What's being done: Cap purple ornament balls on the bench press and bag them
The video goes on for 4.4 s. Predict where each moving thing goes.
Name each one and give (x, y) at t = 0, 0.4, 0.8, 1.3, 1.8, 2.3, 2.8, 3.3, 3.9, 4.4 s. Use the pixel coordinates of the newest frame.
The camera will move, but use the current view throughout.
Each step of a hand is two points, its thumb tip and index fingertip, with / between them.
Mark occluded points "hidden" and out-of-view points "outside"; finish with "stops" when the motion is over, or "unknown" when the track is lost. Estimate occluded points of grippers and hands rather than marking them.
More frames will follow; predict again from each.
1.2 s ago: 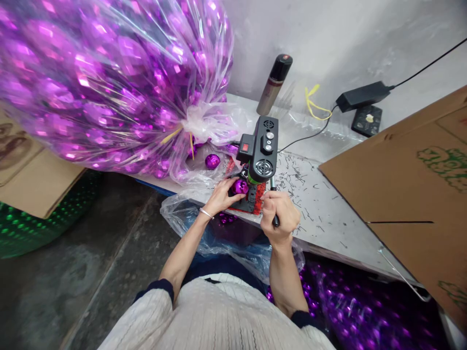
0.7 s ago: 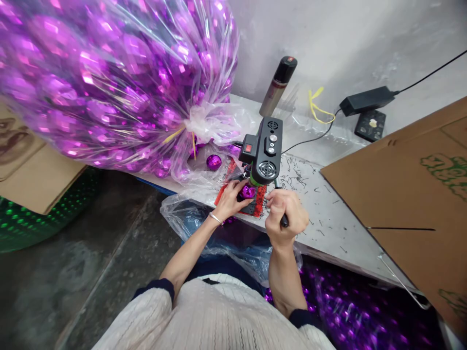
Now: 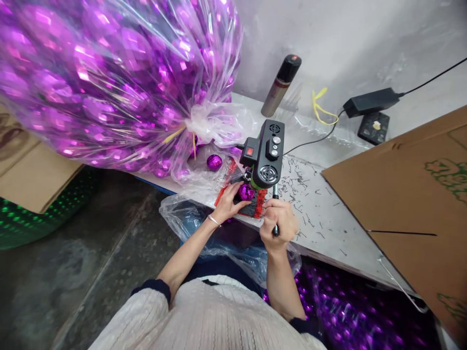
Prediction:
purple ornament ball: (215, 162) (215, 162) (215, 162) (215, 162) (213, 163) (222, 184) (242, 193) (247, 193) stops
black-handled press lever: (276, 223) (268, 224) (266, 223) (275, 222) (269, 223) (275, 222) (274, 223) (274, 223) (268, 224) (267, 224)
left hand: (250, 203)/(245, 182) (250, 203)/(245, 183) (250, 203)/(244, 183) (245, 211)/(242, 191) (220, 162)/(209, 157) (220, 184)/(219, 170) (243, 199)/(238, 183) (251, 202)/(245, 182) stops

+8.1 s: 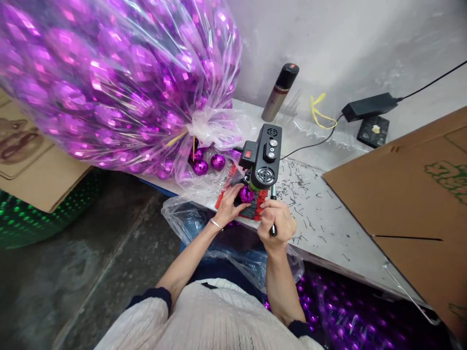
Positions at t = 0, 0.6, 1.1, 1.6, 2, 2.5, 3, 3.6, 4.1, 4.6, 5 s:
purple ornament ball: (218, 161) (218, 161) (218, 161) (218, 161) (218, 161) (217, 161) (221, 171) (242, 192) (246, 194) stops
black-handled press lever: (273, 223) (267, 225) (265, 224) (261, 224) (277, 222) (270, 223) (272, 223) (271, 224) (271, 224) (266, 224) (259, 223)
left hand: (251, 205)/(245, 186) (250, 206)/(245, 186) (250, 205)/(245, 186) (249, 205)/(245, 186) (245, 214)/(241, 192) (224, 177)/(220, 166) (227, 172)/(219, 163) (246, 200)/(238, 186) (250, 204)/(245, 188) stops
right hand: (267, 210)/(260, 216) (262, 216)/(254, 216) (262, 217)/(254, 218) (260, 217)/(252, 220) (272, 207)/(262, 216) (267, 211)/(258, 220) (267, 210)/(258, 218) (267, 211)/(258, 218) (266, 212)/(257, 217) (262, 217)/(254, 218) (260, 217)/(252, 219)

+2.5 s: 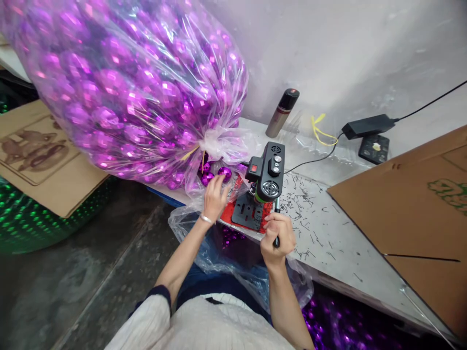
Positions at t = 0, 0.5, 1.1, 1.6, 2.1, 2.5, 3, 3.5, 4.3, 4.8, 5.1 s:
purple ornament ball: (225, 174) (228, 183) (248, 204) (252, 206) (252, 206) (251, 207) (244, 243) hidden hidden hidden hidden
purple ornament ball: (207, 179) (207, 179) (207, 179) (207, 179) (207, 179) (207, 179) (207, 179) (211, 178) (238, 202) (252, 207) (252, 207)
black-handled press lever: (277, 235) (278, 235) (277, 236) (277, 236) (272, 236) (265, 235) (276, 235) (275, 235) (289, 229) (285, 232) (281, 234)
left hand: (230, 189)/(227, 178) (233, 184)/(225, 176) (251, 212)/(243, 198) (256, 216)/(251, 200) (256, 216)/(251, 200) (256, 215)/(250, 199) (245, 248)/(243, 227) (218, 182)/(211, 173) (242, 203)/(234, 195) (257, 214)/(249, 199) (257, 214)/(250, 198)
right hand: (273, 222)/(264, 231) (273, 222)/(264, 230) (273, 222)/(264, 229) (272, 224)/(263, 228) (268, 229)/(260, 230) (265, 228)/(257, 231) (272, 223)/(264, 228) (271, 223)/(262, 229) (281, 213)/(273, 222) (277, 217)/(270, 224) (274, 221)/(266, 226)

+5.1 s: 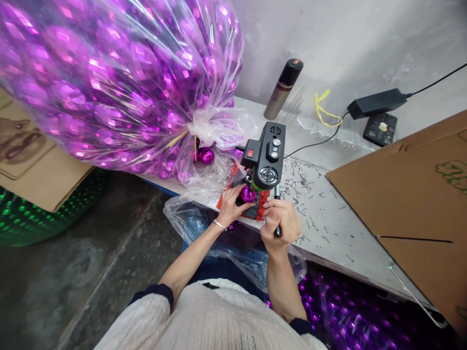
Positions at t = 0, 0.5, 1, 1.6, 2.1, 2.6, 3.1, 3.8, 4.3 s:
purple ornament ball: (248, 194) (247, 194) (248, 194) (242, 229) hidden hidden hidden hidden hidden
purple ornament ball: (207, 155) (207, 155) (207, 155) (207, 155) (209, 155) (225, 177) (231, 197) (247, 194) (248, 193)
black-handled press lever: (277, 224) (267, 225) (267, 225) (274, 224) (269, 224) (278, 223) (285, 220) (284, 221) (272, 224)
left hand: (253, 202)/(246, 185) (253, 203)/(246, 185) (253, 202)/(246, 185) (245, 238)/(248, 219) (217, 155)/(208, 149) (221, 172)/(226, 172) (232, 195)/(232, 185) (251, 202)/(247, 184) (254, 202)/(247, 185)
right hand: (270, 210)/(262, 216) (265, 218)/(256, 219) (263, 218)/(255, 218) (270, 210)/(259, 217) (266, 213)/(257, 219) (271, 208)/(263, 216) (279, 203)/(269, 212) (276, 204)/(267, 212) (268, 214)/(259, 217)

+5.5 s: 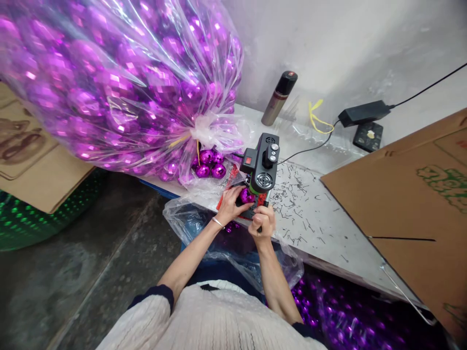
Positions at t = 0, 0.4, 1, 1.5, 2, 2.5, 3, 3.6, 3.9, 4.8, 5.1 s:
purple ornament ball: (247, 195) (243, 213) hidden hidden hidden hidden hidden hidden hidden hidden hidden
purple ornament ball: (218, 170) (218, 170) (221, 169) (242, 193) (247, 196) (248, 197) (247, 196) (245, 219) hidden hidden hidden
purple ornament ball: (203, 170) (203, 170) (203, 170) (203, 170) (203, 170) (203, 170) (203, 170) (203, 170) (201, 172) (233, 193) (243, 195)
black-handled press lever: (260, 224) (278, 221) (275, 223) (282, 218) (280, 221) (268, 224) (266, 224) (277, 222) (273, 222) (285, 217) (283, 218)
left hand: (252, 203)/(246, 187) (246, 225)/(241, 201) (228, 173)/(220, 159) (245, 199)/(238, 186) (250, 206)/(247, 188) (250, 207)/(247, 188) (249, 206)/(247, 188) (242, 229)/(242, 212) (215, 184)/(216, 175) (235, 192)/(232, 185) (247, 203)/(240, 187)
right hand: (260, 218)/(254, 220) (272, 207)/(264, 215) (269, 209)/(261, 217) (277, 203)/(268, 212) (273, 208)/(264, 213) (265, 217)/(257, 219) (264, 217)/(256, 219) (273, 207)/(264, 216) (269, 211)/(261, 219) (278, 202)/(269, 213) (276, 203)/(268, 213)

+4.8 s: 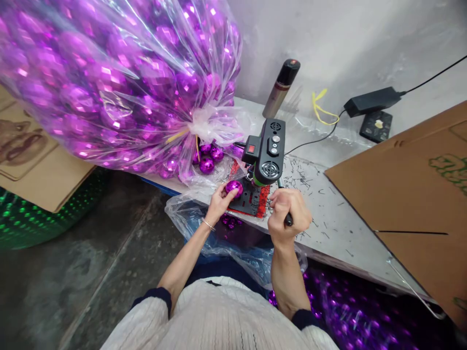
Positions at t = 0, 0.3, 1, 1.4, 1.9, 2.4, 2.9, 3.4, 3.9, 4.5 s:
purple ornament ball: (233, 190) (244, 191) (249, 191) (249, 191) (248, 191) (244, 213) hidden hidden hidden hidden
purple ornament ball: (207, 165) (207, 165) (207, 165) (207, 165) (207, 165) (207, 165) (202, 163) (222, 178) (246, 191) (249, 190)
black-handled press lever: (287, 213) (285, 214) (282, 217) (270, 220) (267, 220) (275, 220) (271, 220) (275, 220) (283, 216) (269, 220)
left hand: (236, 189)/(233, 182) (249, 200)/(241, 183) (255, 200)/(247, 183) (255, 201)/(247, 183) (255, 200)/(247, 184) (247, 224)/(245, 204) (208, 169)/(209, 158) (225, 181)/(221, 168) (250, 201)/(245, 184) (254, 202)/(248, 183)
right hand: (279, 197)/(271, 209) (278, 198)/(270, 209) (275, 203)/(266, 211) (266, 213)/(258, 214) (264, 214)/(256, 215) (268, 208)/(261, 212) (266, 209)/(259, 214) (269, 207)/(261, 212) (275, 201)/(267, 208) (267, 211)/(258, 214)

